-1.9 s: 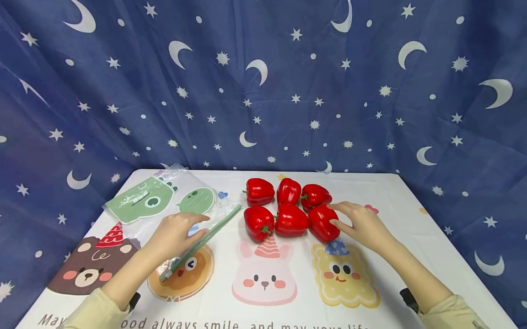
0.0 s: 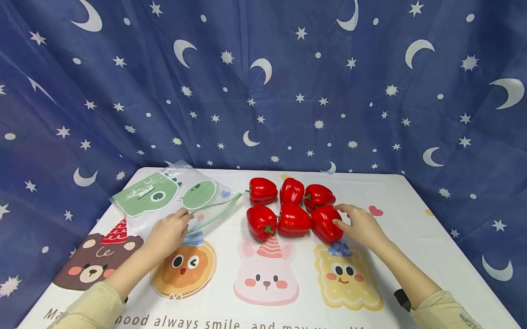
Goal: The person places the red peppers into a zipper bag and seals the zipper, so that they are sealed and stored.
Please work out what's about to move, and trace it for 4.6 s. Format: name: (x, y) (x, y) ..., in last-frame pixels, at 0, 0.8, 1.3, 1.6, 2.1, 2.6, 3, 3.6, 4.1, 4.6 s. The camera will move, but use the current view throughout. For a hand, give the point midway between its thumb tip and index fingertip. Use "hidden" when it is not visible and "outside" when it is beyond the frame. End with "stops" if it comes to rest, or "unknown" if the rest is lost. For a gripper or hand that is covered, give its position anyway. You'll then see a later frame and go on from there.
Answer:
clear zipper bag with green print: (175, 198) (178, 191) (181, 190) (182, 188) (185, 183) (187, 184) (188, 187) (190, 188) (192, 188) (190, 194)
red bell pepper: (327, 224) (327, 224) (327, 223) (327, 223) (326, 222) (327, 221) (324, 212) (287, 201) (242, 200) (223, 196)
left hand: (189, 222) (177, 206) (173, 195) (166, 193) (164, 185) (167, 184) (169, 187) (175, 190) (179, 190) (183, 195)
right hand: (333, 217) (333, 218) (332, 220) (331, 220) (328, 219) (329, 219) (326, 211) (289, 198) (246, 196) (227, 192)

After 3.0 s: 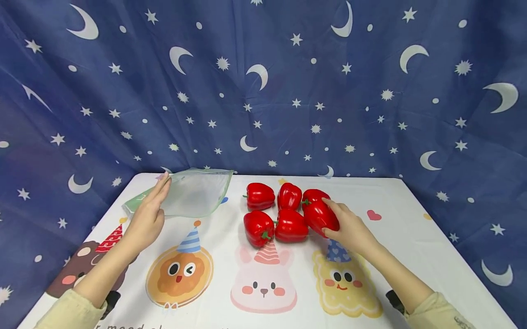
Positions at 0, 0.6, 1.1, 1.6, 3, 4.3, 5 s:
red bell pepper: (321, 217) (283, 206) (238, 205) (219, 201) (195, 192) stops
left hand: (165, 193) (171, 196) (175, 196) (179, 201) (175, 193) stops
right hand: (323, 215) (285, 203) (242, 201) (223, 197) (278, 195) (291, 212) (289, 219)

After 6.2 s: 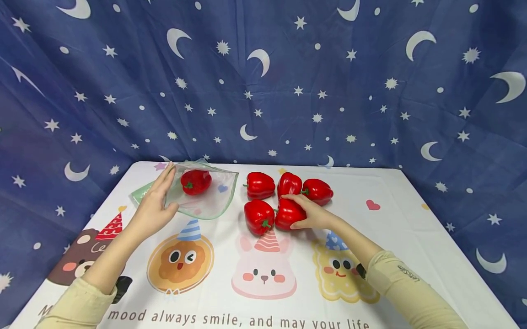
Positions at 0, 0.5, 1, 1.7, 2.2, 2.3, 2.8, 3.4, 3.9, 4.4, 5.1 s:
red bell pepper: (291, 214) (292, 210) (292, 206) (289, 200) (283, 197) (282, 197) (272, 197) (253, 194) (237, 193) (218, 193) (206, 190)
right hand: (286, 211) (287, 208) (288, 204) (286, 197) (281, 195) (281, 194) (272, 196) (255, 192) (238, 190) (224, 193) (242, 190)

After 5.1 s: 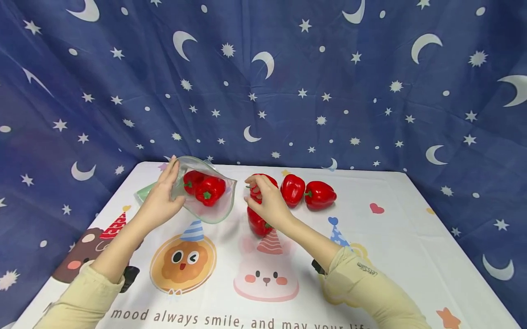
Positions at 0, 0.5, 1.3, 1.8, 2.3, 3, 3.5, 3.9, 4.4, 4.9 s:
clear zipper bag with green print: (191, 189) (191, 190) (191, 189) (190, 189) (189, 186) (190, 154) (189, 170) (188, 178) (189, 185) (188, 190)
red bell pepper: (194, 181) (194, 181) (194, 181) (194, 181) (194, 180) (184, 172) (184, 168) (185, 168) (185, 171) (185, 175)
red bell pepper: (211, 190) (211, 190) (211, 190) (211, 190) (206, 194) (197, 172) (193, 178) (191, 182) (191, 185) (191, 188)
red bell pepper: (260, 220) (260, 220) (261, 218) (261, 218) (261, 218) (262, 216) (263, 213) (263, 212) (262, 209) (257, 206)
left hand: (178, 179) (179, 179) (181, 177) (180, 176) (181, 168) (169, 134) (178, 159) (180, 172) (179, 179) (180, 189)
right hand: (245, 191) (258, 201) (262, 212) (261, 212) (260, 216) (261, 212) (262, 209) (262, 209) (261, 206) (259, 203)

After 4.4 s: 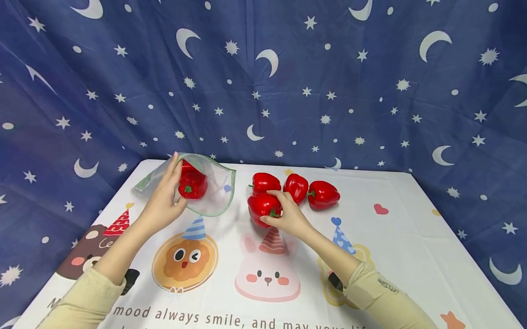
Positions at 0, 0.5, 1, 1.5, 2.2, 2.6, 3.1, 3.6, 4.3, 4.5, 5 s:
red bell pepper: (264, 209) (260, 206) (251, 206) (240, 206) (218, 205) (208, 206) (201, 194) stops
left hand: (182, 178) (182, 188) (182, 193) (184, 195) (184, 190) (183, 185) (178, 179) (180, 175) stops
right hand: (264, 205) (262, 203) (256, 200) (244, 201) (219, 204) (208, 206) (242, 200) (305, 193) (309, 194) (312, 194) (317, 197)

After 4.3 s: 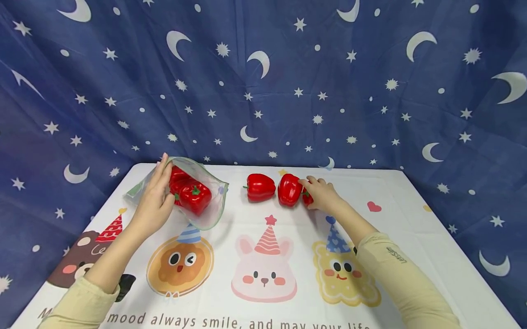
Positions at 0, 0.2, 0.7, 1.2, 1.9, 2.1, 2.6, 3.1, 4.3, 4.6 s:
red bell pepper: (313, 195) (313, 194) (317, 193) (317, 190) (302, 187) (296, 186) (286, 185) (270, 187) (230, 198) (217, 199)
right hand: (303, 194) (306, 193) (311, 196) (310, 192) (297, 188) (291, 188) (282, 187) (268, 190) (229, 199) (217, 200)

